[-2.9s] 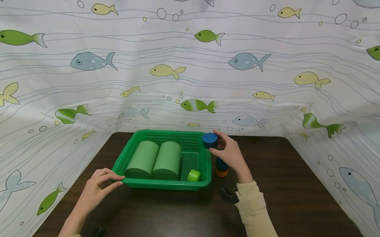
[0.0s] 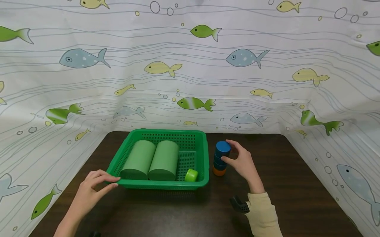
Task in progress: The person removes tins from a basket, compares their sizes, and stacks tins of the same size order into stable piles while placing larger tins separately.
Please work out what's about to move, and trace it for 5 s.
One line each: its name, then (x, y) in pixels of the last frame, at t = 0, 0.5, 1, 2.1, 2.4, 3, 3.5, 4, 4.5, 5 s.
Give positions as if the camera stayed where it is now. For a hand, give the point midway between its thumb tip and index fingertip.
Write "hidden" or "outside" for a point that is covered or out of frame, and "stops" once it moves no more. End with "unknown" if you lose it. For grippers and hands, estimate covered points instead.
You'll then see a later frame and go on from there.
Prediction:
small lime green tin: (191, 176) (191, 176) (191, 176) (191, 176) (191, 176) (190, 177) (188, 169) (183, 157) (188, 148) (208, 142)
right hand: (222, 150) (223, 149) (217, 137) (183, 168) (183, 174) (185, 182) (184, 172) (179, 160) (183, 151) (203, 143)

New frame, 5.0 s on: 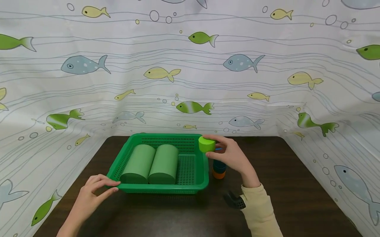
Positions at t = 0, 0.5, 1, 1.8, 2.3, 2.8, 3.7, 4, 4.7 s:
small lime green tin: (207, 144) (217, 140) (223, 140) (224, 142) stops
right hand: (202, 146) (212, 139) (220, 138) (222, 141) (222, 142) (222, 143) (223, 139) (211, 127) (171, 128)

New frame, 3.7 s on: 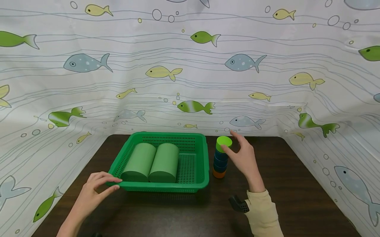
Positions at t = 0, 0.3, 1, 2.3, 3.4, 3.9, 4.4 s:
large pale green tin: (164, 163) (164, 163) (164, 163) (167, 164) (174, 163) stops
right hand: (224, 138) (212, 127) (172, 127) (160, 153) (163, 153) (161, 153) (160, 153)

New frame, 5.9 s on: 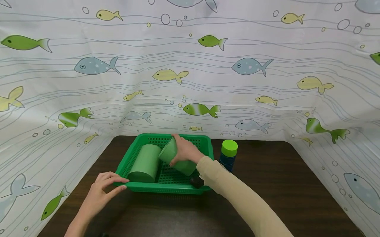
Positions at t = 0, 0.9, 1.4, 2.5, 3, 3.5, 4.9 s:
large pale green tin: (179, 157) (186, 155) (196, 153) (237, 118) (267, 129) (264, 147) (255, 164)
right hand: (166, 149) (183, 147) (196, 144) (241, 108) (274, 123) (269, 143) (259, 159)

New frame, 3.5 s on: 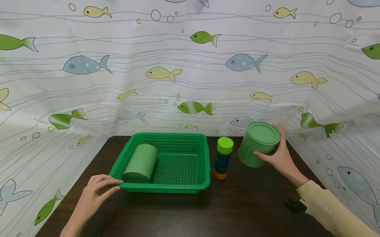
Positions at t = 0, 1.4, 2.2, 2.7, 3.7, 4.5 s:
large pale green tin: (258, 144) (250, 161) stops
right hand: (264, 139) (255, 156) (255, 157) (255, 157) (251, 126) (167, 122)

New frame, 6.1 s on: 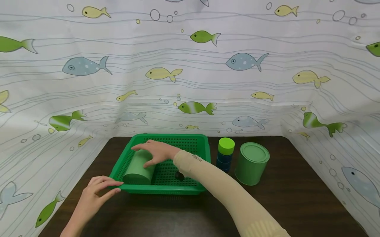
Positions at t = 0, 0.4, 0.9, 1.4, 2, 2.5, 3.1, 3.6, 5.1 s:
large pale green tin: (140, 166) (147, 165) (152, 165) (156, 166) (158, 165) (164, 162) (166, 160) (165, 159) (171, 156)
right hand: (133, 159) (141, 160) (147, 160) (146, 159) (147, 159) (153, 154) (149, 153) (147, 156) (163, 149)

